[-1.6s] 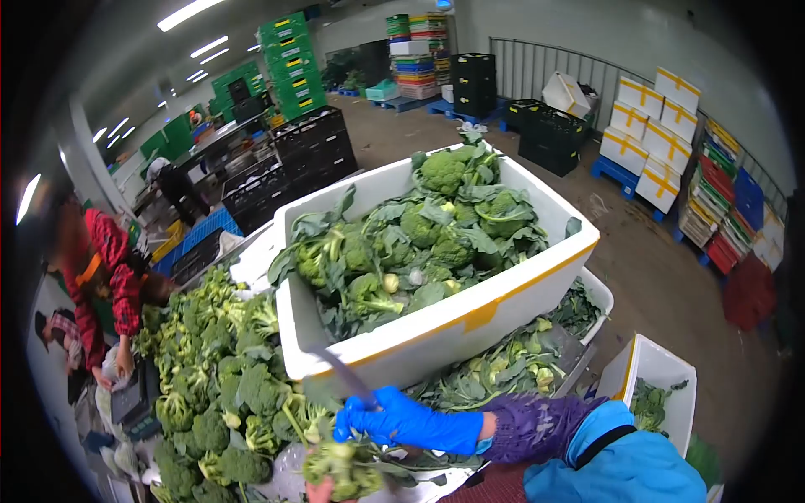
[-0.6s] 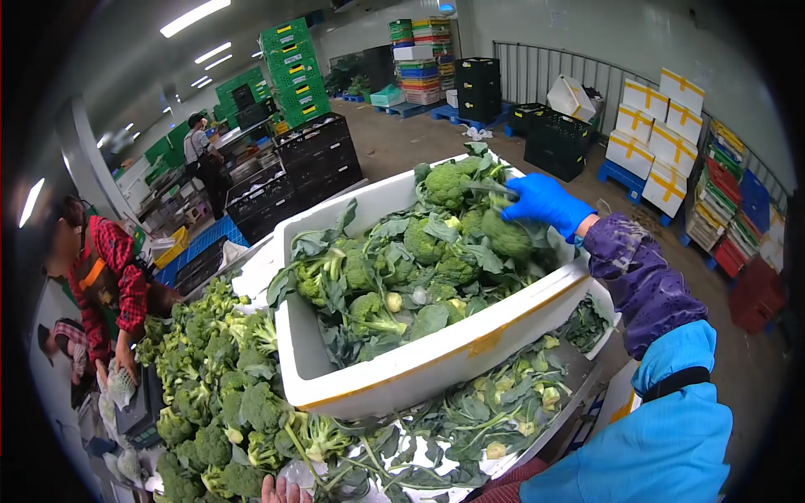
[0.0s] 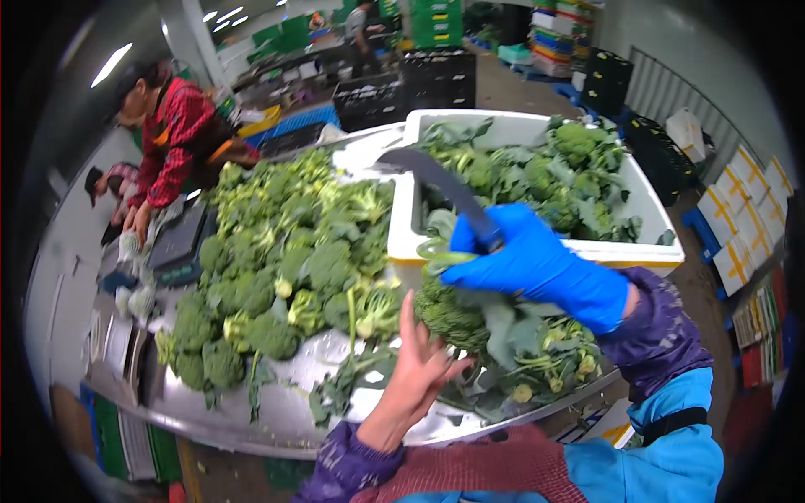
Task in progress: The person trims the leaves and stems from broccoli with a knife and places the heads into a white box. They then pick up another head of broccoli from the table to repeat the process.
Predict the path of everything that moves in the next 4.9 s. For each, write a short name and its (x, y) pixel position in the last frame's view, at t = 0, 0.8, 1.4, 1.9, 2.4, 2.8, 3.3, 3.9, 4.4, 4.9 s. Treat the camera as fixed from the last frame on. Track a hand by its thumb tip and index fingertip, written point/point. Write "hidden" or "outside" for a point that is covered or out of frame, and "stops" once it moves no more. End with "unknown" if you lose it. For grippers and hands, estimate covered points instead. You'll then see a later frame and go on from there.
curved knife with wooden handle: (453, 195) (317, 376) (391, 375) (428, 323) (429, 381) (421, 311) (423, 333) (422, 338) hidden hidden
broccoli head: (460, 309) (353, 395) (392, 394) (395, 397) (366, 396) (364, 398) (381, 365) (379, 369) (359, 335) hidden
left hand: (447, 353)/(407, 300) (367, 368)/(363, 350) (363, 392)/(371, 367) (362, 406)/(380, 384) (360, 407)/(346, 367) (369, 417)/(334, 363) (342, 386)/(369, 371) (355, 383)/(379, 366) (305, 346)/(322, 328) (291, 307)/(306, 299)
right hand: (455, 271)/(471, 257) (332, 405)/(331, 390) (427, 350)/(407, 331) (461, 337)/(441, 321) (422, 397)/(430, 385) (456, 347)/(446, 333) (414, 355)/(411, 367) (413, 358)/(416, 379) (469, 401)/(455, 392) (584, 174)/(585, 162)

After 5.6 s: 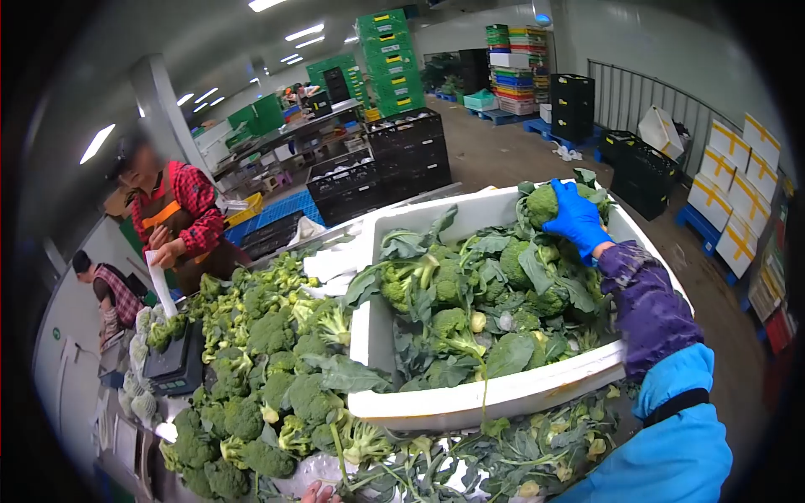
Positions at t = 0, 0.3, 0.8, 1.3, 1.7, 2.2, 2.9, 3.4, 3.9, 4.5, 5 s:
curved knife with wooden handle: hidden (514, 202) (468, 374) (421, 485) outside outside outside (428, 460) (458, 455) hidden hidden
round broccoli head: (545, 206) (498, 227) (360, 502) outside (384, 498) outside outside outside (234, 414) hidden hidden
left hand: (313, 495)/(319, 484) (330, 497)/(339, 482) outside/(344, 502) outside outside outside outside outside (243, 465)/(249, 448) (304, 489)/(301, 477) outside/(316, 493)
right hand: (547, 227)/(554, 178) (510, 272)/(516, 187) outside/(344, 485) outside/(399, 494) outside (421, 502)/(395, 489) outside (439, 469)/(438, 464) (473, 480)/(472, 472) (584, 200)/(582, 175) (587, 190)/(590, 179)

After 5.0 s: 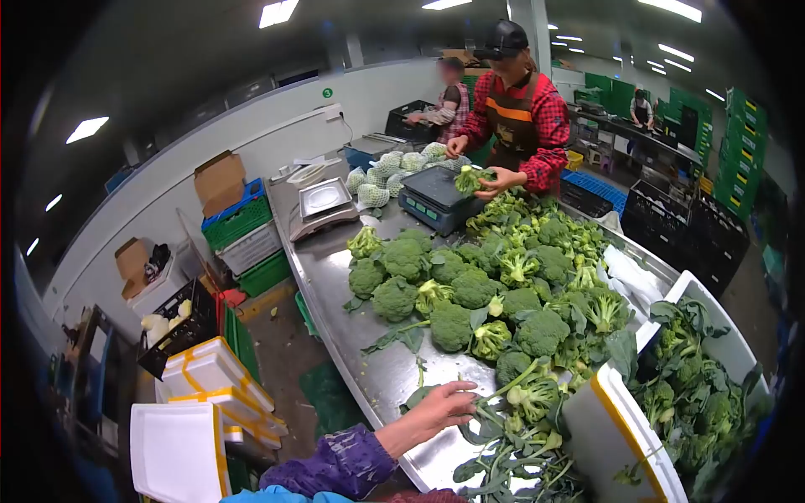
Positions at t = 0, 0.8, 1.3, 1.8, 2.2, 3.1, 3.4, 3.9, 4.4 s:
curved knife with wooden handle: hidden hidden (533, 431) (564, 455) (606, 450) (569, 461) (566, 459) stops
large leafy broccoli head: hidden (523, 420) (478, 426) (493, 445) (482, 417) (513, 436) (496, 442) (480, 435) (477, 435)
left hand: (471, 396)/(473, 388) (483, 442)/(512, 415) (450, 421)/(470, 421) (460, 438)/(479, 427) (439, 403)/(475, 409) (478, 436)/(487, 402) (484, 441)/(492, 425) (468, 448)/(476, 416) (460, 455)/(467, 402)

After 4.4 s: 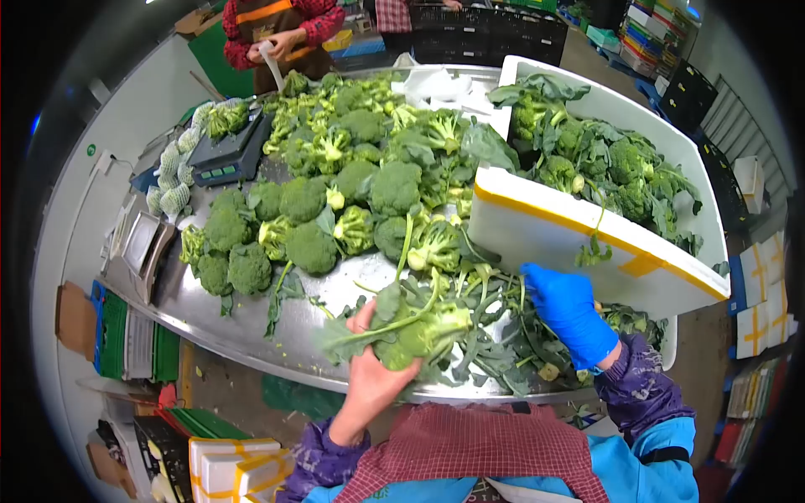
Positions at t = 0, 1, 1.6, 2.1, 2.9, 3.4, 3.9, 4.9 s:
curved knife with wooden handle: (513, 275) (580, 292) (452, 298) (438, 284) (483, 367) (485, 278) (556, 267) hidden
large leafy broccoli head: (413, 327) (417, 332) (408, 323) (415, 330) (456, 303) (434, 310) (341, 138) (341, 138)
broccoli head with pale stalk: hidden hidden hidden hidden hidden hidden (665, 154) (624, 165)
left hand: (417, 357)/(374, 306) (405, 342)/(387, 309) (419, 347)/(360, 299) (366, 325)/(394, 309) (414, 338)/(399, 292) (386, 313)/(405, 289) (315, 192)/(346, 177) (379, 284)/(381, 273)
right hand: (534, 287)/(530, 278) (523, 279)/(517, 266) (436, 337)/(438, 302) (428, 329)/(424, 275) (456, 297)/(433, 289) (478, 293)/(456, 295) (561, 296)/(531, 292) (644, 180)/(652, 168)

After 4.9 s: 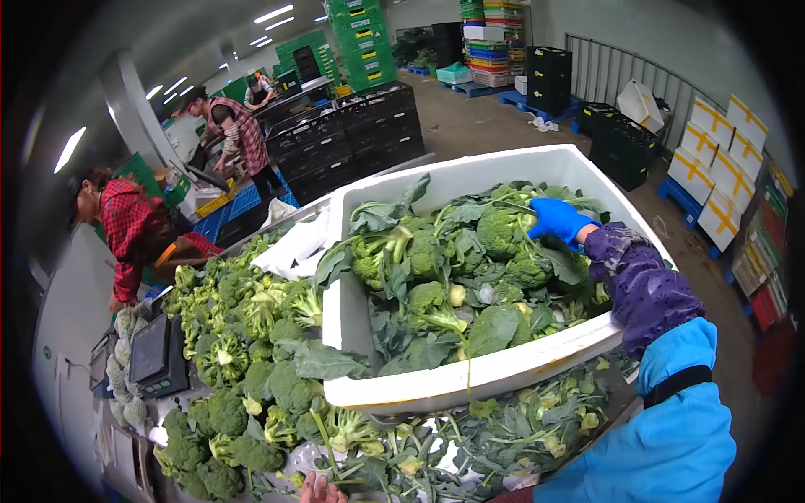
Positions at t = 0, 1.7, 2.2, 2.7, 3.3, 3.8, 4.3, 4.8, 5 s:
curved knife with wooden handle: hidden hidden hidden hidden (380, 225) (474, 166) (489, 163) (277, 476) (319, 474)
broccoli head with pale stalk: (503, 231) (476, 302) (476, 302) (476, 302) (476, 302) (476, 302) (476, 302) (476, 302) hidden
broccoli head with long leaf stems: (380, 257) (380, 257) (380, 257) (380, 257) (377, 259) (424, 216) (471, 258) outside (318, 501)

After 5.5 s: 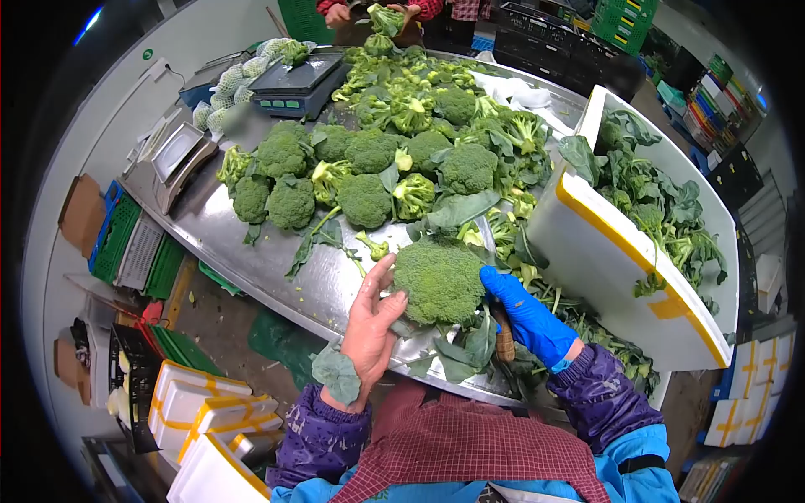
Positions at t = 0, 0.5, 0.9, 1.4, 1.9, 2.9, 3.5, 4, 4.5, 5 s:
curved knife with wooden handle: (503, 337) (484, 249) (439, 283) (490, 264) (536, 247) hidden (557, 293) (528, 270) (511, 339) (511, 345)
broccoli head with long leaf stems: (438, 280) (444, 277) (413, 291) (429, 301) (434, 313) (457, 319) (444, 319) (434, 301) (461, 278) (475, 292)
left hand: (404, 294)/(389, 258) (423, 308)/(389, 269) (387, 325)/(365, 304) (412, 326)/(385, 293) (425, 324)/(410, 286) (480, 334)/(452, 275) (465, 342)/(451, 277) (464, 328)/(431, 264) (445, 288)/(428, 262) (475, 306)/(443, 259)
right hand: (482, 272)/(458, 278) (453, 307)/(457, 268) (425, 337)/(419, 279) (477, 311)/(460, 292) (557, 295)/(554, 264) (535, 325)/(531, 305) (563, 296)/(559, 281) (523, 298)/(523, 270) (507, 279)/(487, 298) (507, 286)/(485, 288)

